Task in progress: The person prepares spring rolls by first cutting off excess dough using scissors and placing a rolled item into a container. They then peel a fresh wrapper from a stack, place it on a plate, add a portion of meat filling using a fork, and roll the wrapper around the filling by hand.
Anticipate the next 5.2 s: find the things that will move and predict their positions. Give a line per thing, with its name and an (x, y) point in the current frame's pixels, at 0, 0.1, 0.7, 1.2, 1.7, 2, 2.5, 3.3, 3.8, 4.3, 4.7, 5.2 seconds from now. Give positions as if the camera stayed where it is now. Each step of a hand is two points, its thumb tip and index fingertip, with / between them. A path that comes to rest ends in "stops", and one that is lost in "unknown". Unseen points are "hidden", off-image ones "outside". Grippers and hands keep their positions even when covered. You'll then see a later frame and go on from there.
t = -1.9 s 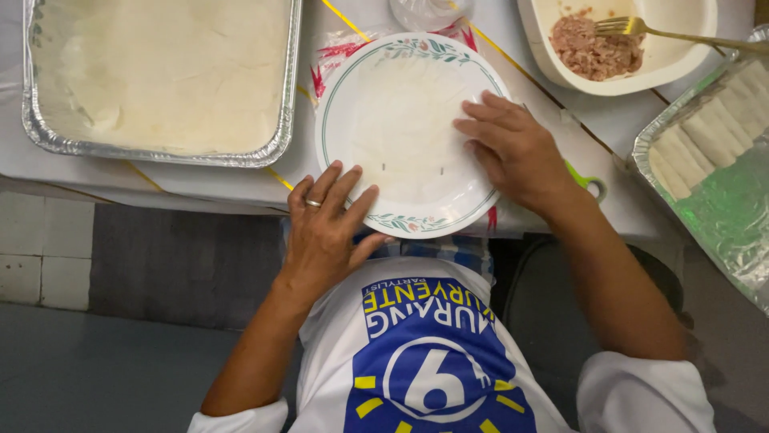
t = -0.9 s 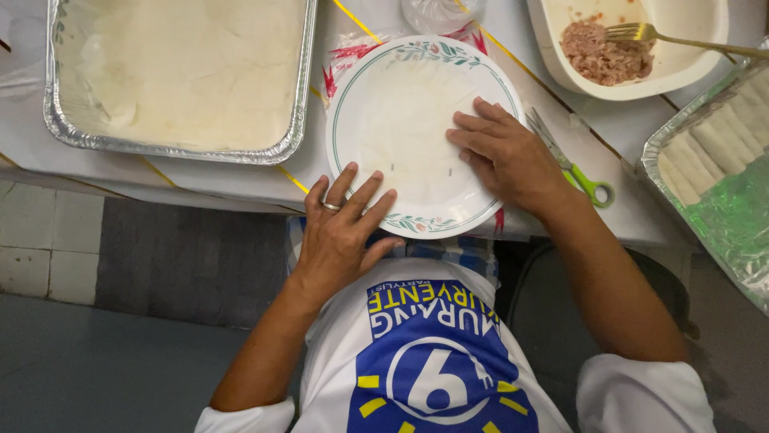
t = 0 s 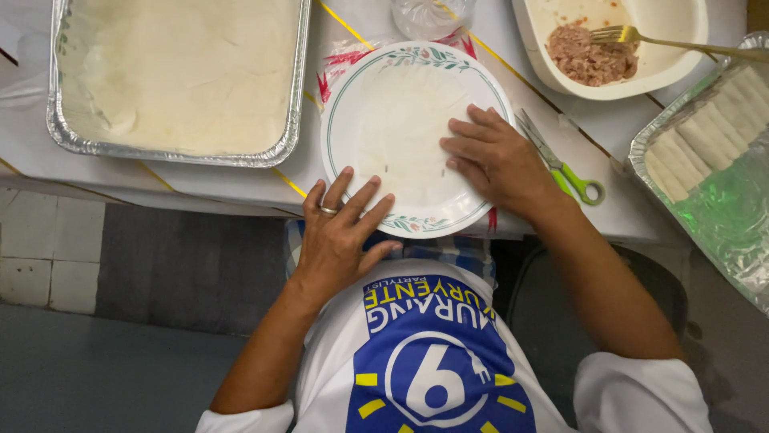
gold fork: (681, 45) (681, 45) (681, 45) (681, 45) (681, 45) (681, 45) (674, 48) (724, 39) (664, 28) (670, 23) (666, 32) (659, 47)
left hand: (402, 246)/(391, 200) (401, 245)/(392, 200) (400, 243)/(392, 198) (386, 245)/(364, 199) (320, 226)/(321, 224) (319, 222)/(317, 216) (322, 221)/(319, 212) (342, 224)/(341, 213) (345, 226)/(345, 216) (346, 227)/(348, 218) (353, 228)/(354, 219) (352, 231)/(352, 219)
right hand: (447, 160)/(442, 147) (448, 160)/(442, 146) (450, 153)/(444, 137) (486, 137)/(482, 128) (473, 176)/(470, 165) (464, 192)/(456, 177) (688, 50)/(695, 22) (735, 42)/(716, 40) (642, 47)/(654, 26) (657, 37)/(659, 19) (646, 37)/(643, 25) (648, 56)/(645, 45)

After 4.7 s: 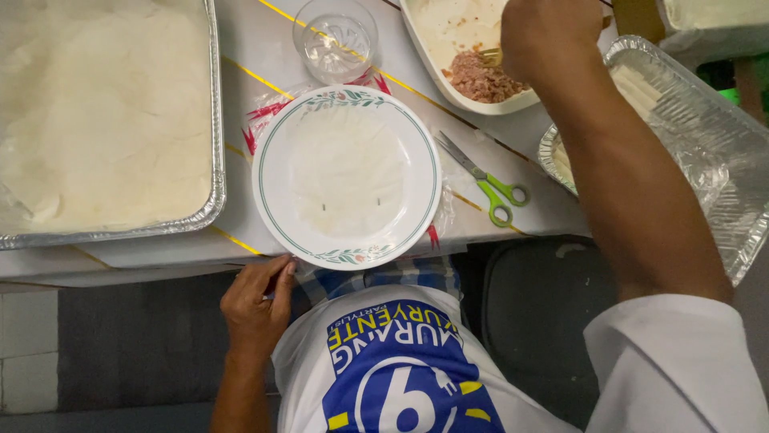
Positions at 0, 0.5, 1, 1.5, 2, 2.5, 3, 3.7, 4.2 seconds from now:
gold fork: (538, 46) (536, 59) (548, 68) (585, 72) (594, 86) (588, 86) (558, 118) (389, 228) (388, 232)
small portion of pink meat filling: hidden hidden hidden hidden hidden (522, 50) (513, 69) (337, 198) (337, 199)
left hand: (290, 268)/(289, 259) (291, 270)/(289, 258) (293, 271)/(293, 262) (299, 271)/(299, 262) (304, 272)/(304, 263) (305, 271)/(304, 264) (291, 267)/(293, 261) (323, 223)/(308, 194) (335, 216)/(330, 194)
right hand: (523, 52)/(521, 41) (530, 67)/(527, 58) (542, 58)/(528, 56) (574, 70)/(556, 69) (564, 76)/(556, 70) (572, 82)/(571, 69) (549, 112)/(548, 102) (400, 219)/(387, 211) (400, 224)/(386, 217)

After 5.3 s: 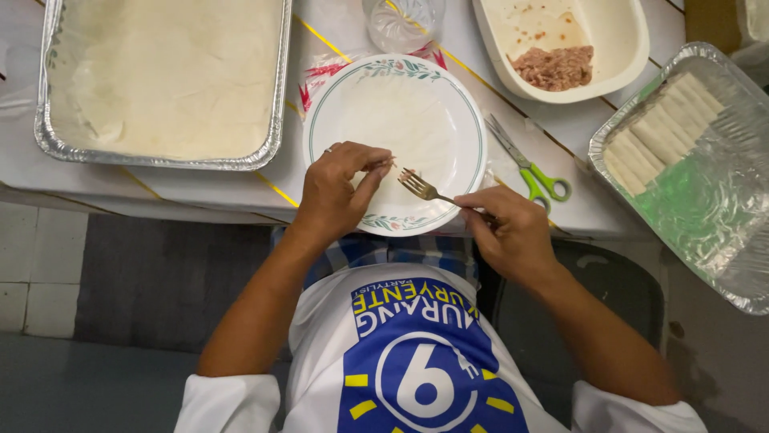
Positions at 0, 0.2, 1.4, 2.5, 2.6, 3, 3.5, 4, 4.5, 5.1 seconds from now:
gold fork: (463, 206) (465, 208) (465, 217) (537, 170) (568, 137) (599, 58) (591, 59) (589, 65) stops
small portion of pink meat filling: (384, 162) (379, 161) (391, 180) hidden hidden (394, 172) (387, 168) (387, 168) (380, 169) (377, 174)
left hand: (384, 168)/(392, 153) (380, 169)/(385, 153) (406, 181)/(409, 180) (404, 177)/(401, 172) (402, 176)/(402, 166) (402, 174)/(397, 164) (368, 173)/(371, 146) (360, 183)/(370, 156) (357, 185)/(365, 158) (357, 185)/(364, 160)
right hand: (465, 208)/(455, 201) (465, 211)/(458, 202) (462, 219)/(456, 206) (538, 175)/(529, 157) (572, 140)/(562, 127) (596, 59)/(595, 51) (588, 63)/(595, 48) (402, 183)/(416, 151) (383, 175)/(384, 159) (379, 176)/(376, 165)

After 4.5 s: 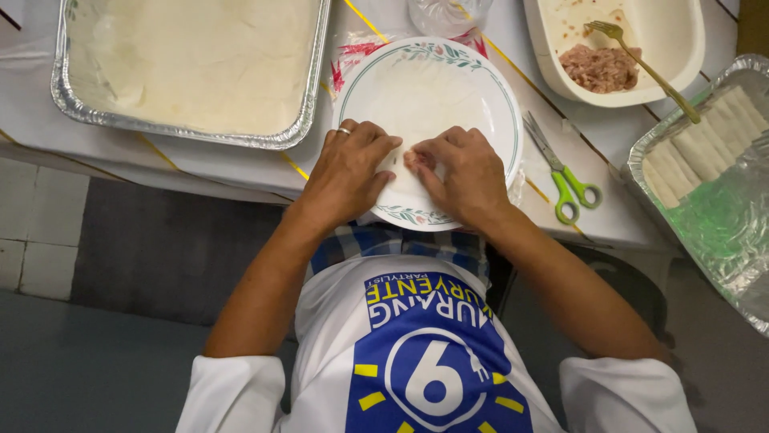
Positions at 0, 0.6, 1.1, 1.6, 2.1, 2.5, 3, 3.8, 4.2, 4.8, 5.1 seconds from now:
small portion of pink meat filling: (415, 160) (411, 165) (411, 160) (409, 160) (408, 165) (411, 161) (412, 163) (414, 164) (416, 165) (425, 167) (431, 168)
left hand: (388, 174)/(400, 147) (388, 174)/(399, 149) (388, 175)/(398, 156) (388, 174)/(398, 156) (397, 168)/(403, 161) (402, 166)/(406, 156) (397, 173)/(402, 164) (404, 171)/(406, 162) (404, 164)/(407, 163) (405, 173)/(409, 162) (411, 172)/(414, 166)
right hand: (417, 166)/(419, 149) (414, 167)/(410, 155) (414, 168)/(413, 151) (411, 161)/(409, 154) (413, 164)/(409, 156) (418, 168)/(416, 154) (419, 168)/(418, 157) (424, 171)/(423, 157) (426, 171)/(424, 158) (446, 178)/(443, 152) (445, 180)/(444, 160)

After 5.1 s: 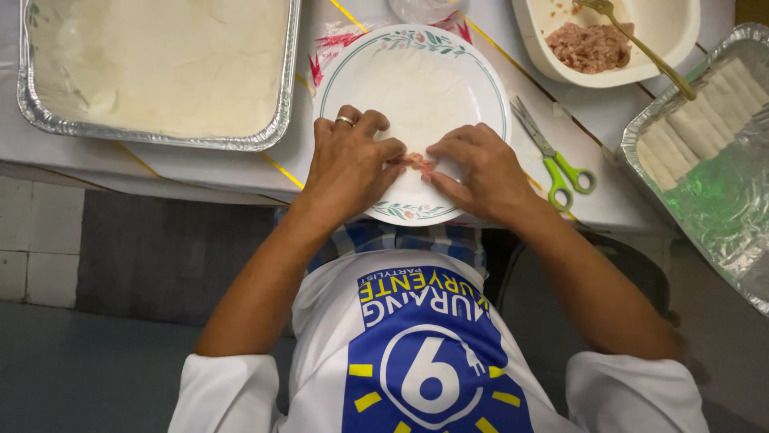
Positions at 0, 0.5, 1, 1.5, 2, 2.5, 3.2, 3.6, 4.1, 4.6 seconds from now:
small portion of pink meat filling: (416, 161) (415, 160) (419, 160) (418, 160) (404, 160) (406, 159) (408, 160) (406, 161) (403, 159) (394, 157)
right hand: (431, 173)/(429, 152) (433, 161)/(428, 150) (439, 156)/(433, 151) (438, 158)/(433, 152) (447, 147)/(444, 140) (520, 101)/(520, 89) (620, 41)/(619, 19) (451, 159)/(449, 133) (416, 162)/(409, 153) (406, 163)/(398, 157)

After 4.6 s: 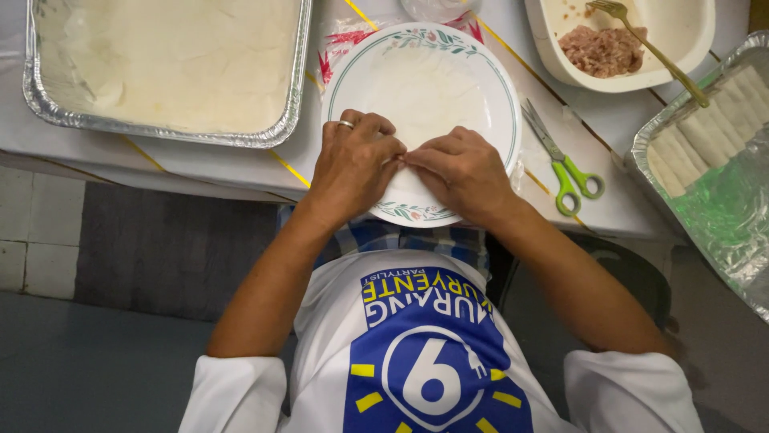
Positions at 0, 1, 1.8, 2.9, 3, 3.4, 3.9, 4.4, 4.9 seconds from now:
small portion of pink meat filling: (402, 156) (418, 159) (399, 156) stops
right hand: (415, 162)/(407, 156) (437, 168)/(435, 144) (410, 167)/(401, 154) (406, 157)/(403, 152) (409, 163)/(406, 153) (413, 164)/(411, 153) (403, 158)/(401, 151) (415, 164)/(411, 155) (409, 164)/(404, 154)

